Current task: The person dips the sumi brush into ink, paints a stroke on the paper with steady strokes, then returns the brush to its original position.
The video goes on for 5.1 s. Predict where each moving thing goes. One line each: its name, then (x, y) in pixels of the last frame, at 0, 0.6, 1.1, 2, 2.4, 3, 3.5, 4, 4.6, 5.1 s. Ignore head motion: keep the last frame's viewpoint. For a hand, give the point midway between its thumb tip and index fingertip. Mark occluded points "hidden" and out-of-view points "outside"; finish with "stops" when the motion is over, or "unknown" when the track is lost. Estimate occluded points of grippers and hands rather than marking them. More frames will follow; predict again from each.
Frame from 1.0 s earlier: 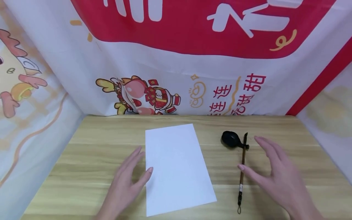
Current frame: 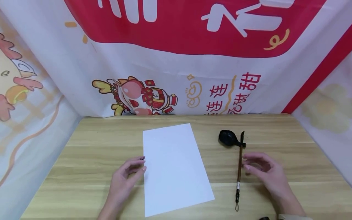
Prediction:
left hand: (143, 165) (145, 167) (148, 167) (147, 168) (146, 168) (146, 165) (144, 163) (152, 172) (153, 174) (152, 171)
right hand: (242, 162) (239, 164) (236, 170) (235, 173) stops

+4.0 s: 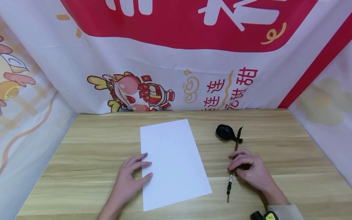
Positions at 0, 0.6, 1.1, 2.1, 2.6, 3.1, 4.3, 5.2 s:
brown-handled sumi brush with black tip: (234, 160) (234, 160) (234, 160) (236, 153) (242, 148) (251, 132) (245, 120) (247, 119)
right hand: (231, 169) (231, 170) (231, 169) (233, 159) (240, 148) (248, 131) (245, 116) (244, 115)

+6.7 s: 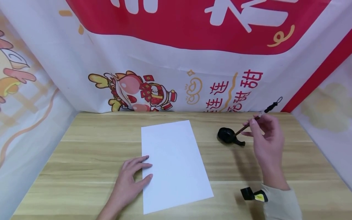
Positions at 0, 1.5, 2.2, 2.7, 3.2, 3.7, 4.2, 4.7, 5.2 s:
right hand: (250, 117) (258, 116) stops

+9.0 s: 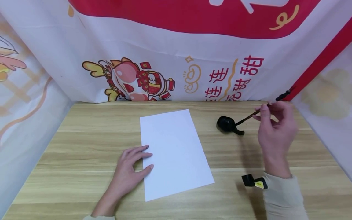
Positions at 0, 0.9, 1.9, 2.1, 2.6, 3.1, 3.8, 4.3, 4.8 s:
brown-handled sumi brush with black tip: (259, 111) (253, 110) (252, 111) (253, 111) (254, 111) (245, 110) (194, 108) (190, 107) (188, 109)
right hand: (262, 103) (258, 105) (257, 105) (257, 105) (259, 105) (246, 107) (197, 102) (192, 102) (190, 104)

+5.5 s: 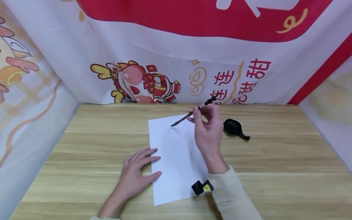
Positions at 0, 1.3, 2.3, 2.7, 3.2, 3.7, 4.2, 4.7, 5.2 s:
right hand: (194, 108) (193, 110) (189, 112) (189, 112) (188, 112) (187, 113) stops

